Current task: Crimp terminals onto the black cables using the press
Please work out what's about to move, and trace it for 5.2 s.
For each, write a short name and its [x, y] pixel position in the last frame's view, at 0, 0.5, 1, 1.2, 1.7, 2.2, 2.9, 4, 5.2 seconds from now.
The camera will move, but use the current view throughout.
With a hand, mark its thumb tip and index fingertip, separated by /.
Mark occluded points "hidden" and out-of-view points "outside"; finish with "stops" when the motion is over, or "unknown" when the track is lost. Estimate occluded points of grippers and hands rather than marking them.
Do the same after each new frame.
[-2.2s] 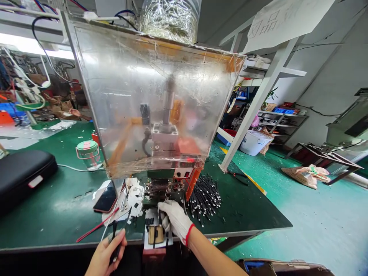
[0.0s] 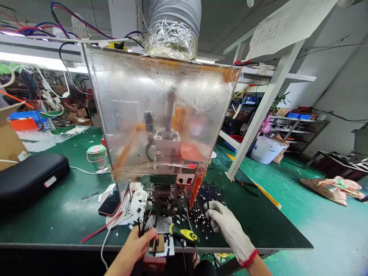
bundle of black cables: [141, 228] [121, 237] [118, 240] [120, 242] [139, 230] [155, 220] [138, 230] [119, 241] [155, 219]
short black cable: [208, 211] [164, 225] [161, 222] [163, 219] hidden hidden hidden hidden hidden
short black cable: hidden hidden hidden hidden hidden hidden [168, 230] [161, 221] hidden
left hand: [157, 226]/[156, 239] [136, 229]/[134, 245] [133, 232]/[134, 249] [136, 235]/[136, 253] unknown
right hand: [207, 211]/[204, 208] [160, 210]/[162, 217] [160, 207]/[162, 213] [162, 208]/[164, 216] [198, 232]/[198, 239] [209, 210]/[208, 212] [167, 217]/[168, 224] [161, 206]/[163, 214] [213, 219]/[210, 218]

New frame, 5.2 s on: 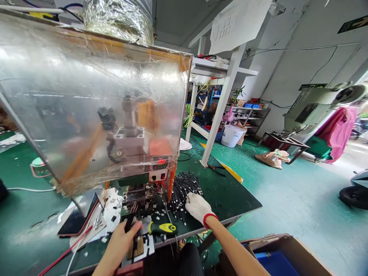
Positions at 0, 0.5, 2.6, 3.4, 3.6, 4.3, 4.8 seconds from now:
bundle of black cables: [129, 225] [115, 236] [90, 242] [114, 234] [92, 249] [85, 258] [104, 252]
short black cable: hidden hidden hidden [150, 231] [139, 228] [137, 227] [126, 248]
left hand: [144, 219]/[140, 227] [132, 228]/[133, 241] [106, 237]/[106, 241] [130, 228]/[131, 243] [107, 240]/[113, 253] [103, 245]/[106, 261] [118, 253]/[116, 266]
right hand: [190, 206]/[187, 205] [177, 206]/[177, 212] [193, 204]/[192, 204] [148, 221]/[150, 227] [136, 215]/[139, 221] [136, 212]/[139, 218] [135, 243]/[138, 250]

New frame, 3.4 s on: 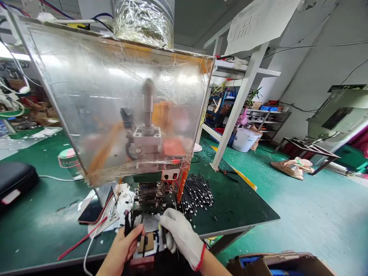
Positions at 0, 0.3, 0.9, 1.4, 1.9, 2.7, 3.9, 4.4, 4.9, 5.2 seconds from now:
bundle of black cables: [128, 226] [109, 237] [103, 245] [120, 242] [118, 225] [120, 228] [101, 247] [120, 245] [131, 228] [137, 219]
short black cable: [162, 228] [150, 224] [148, 222] [139, 241] hidden hidden hidden hidden hidden hidden
short black cable: hidden hidden hidden hidden hidden [177, 231] [149, 222] [136, 237] hidden hidden
left hand: [144, 223]/[144, 237] [122, 231]/[126, 245] [119, 235]/[121, 251] [133, 244]/[130, 257] [135, 224]/[135, 232] [135, 223]/[135, 237] [118, 240]/[118, 256] [135, 249]/[130, 256] unknown
right hand: [160, 218]/[161, 225] [148, 211]/[150, 217] [147, 208]/[150, 214] [148, 238]/[151, 244] [199, 191]/[195, 192] [172, 216]/[172, 222] [149, 207]/[151, 213] [153, 251]/[156, 258] [195, 199]/[193, 200] [199, 201]/[196, 202]

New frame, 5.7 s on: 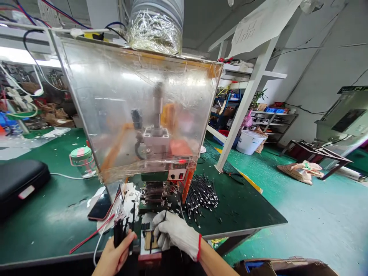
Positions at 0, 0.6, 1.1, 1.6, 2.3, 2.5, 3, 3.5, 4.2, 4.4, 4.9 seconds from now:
bundle of black cables: [120, 233] [110, 243] [110, 244] [111, 244] [126, 241] [132, 234] [143, 218] [128, 222] [110, 238] [110, 240] [123, 236]
short black cable: [163, 224] [158, 225] [155, 220] [155, 219] [148, 246] hidden hidden hidden hidden hidden hidden
short black cable: hidden hidden hidden hidden hidden hidden hidden [200, 214] [156, 221] [156, 220] [145, 232]
left hand: [134, 230]/[136, 240] [123, 238]/[128, 250] [122, 239]/[128, 250] [126, 238]/[129, 251] [138, 251]/[136, 253] unknown
right hand: [154, 227]/[153, 223] [151, 213]/[146, 220] [152, 205]/[150, 216] [155, 204]/[152, 214] [155, 244]/[160, 254] [185, 239]/[187, 248] [193, 196]/[194, 198] [197, 200]/[195, 208] [154, 208]/[155, 214] [155, 208]/[154, 214] [154, 219]/[158, 223]

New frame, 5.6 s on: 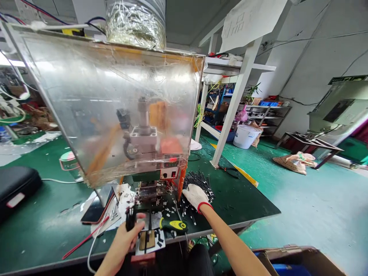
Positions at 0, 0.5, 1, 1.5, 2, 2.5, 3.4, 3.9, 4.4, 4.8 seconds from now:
bundle of black cables: [131, 221] [121, 227] [102, 239] [103, 242] [120, 237] [102, 227] [112, 229] [101, 237] [97, 242] [101, 243]
short black cable: hidden [189, 206] [150, 222] [149, 220] [138, 239] hidden hidden hidden hidden hidden
short black cable: hidden hidden hidden hidden hidden hidden hidden [163, 230] [151, 218] [150, 217]
left hand: [145, 218]/[143, 220] [134, 224]/[136, 238] [117, 234]/[120, 245] [120, 234]/[122, 246] [131, 240]/[130, 250] [117, 227]/[116, 239] [127, 223]/[129, 232] [115, 229]/[119, 241] [112, 234]/[117, 245] [116, 236]/[120, 247]
right hand: [185, 190]/[186, 194] [186, 201]/[184, 197] [150, 210]/[151, 215] [147, 208]/[149, 213] [146, 228]/[150, 235] [197, 197]/[194, 200] [193, 192]/[191, 199] [158, 218]/[160, 225] [149, 204]/[146, 214] [149, 203]/[147, 213]

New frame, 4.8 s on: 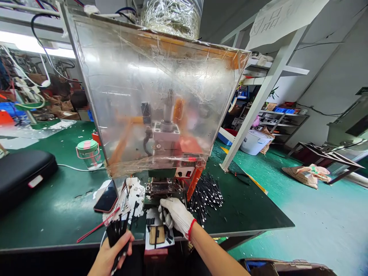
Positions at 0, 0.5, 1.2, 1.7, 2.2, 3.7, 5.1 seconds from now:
bundle of black cables: [117, 234] [137, 232] [142, 216] [147, 219] [121, 225] [114, 226] [115, 230]
short black cable: [162, 214] [153, 237] hidden hidden hidden hidden hidden
left hand: [132, 229]/[133, 240] [147, 240]/[141, 249] [155, 218]/[150, 226] [158, 220]/[155, 231] [135, 220]/[136, 222] [130, 230]/[130, 233] [130, 225]/[131, 231]
right hand: [160, 200]/[159, 210] [163, 227]/[166, 234] [201, 205]/[201, 205] [209, 195]/[205, 195] [170, 214]/[170, 220] [200, 196]/[200, 202] [160, 203]/[161, 209]

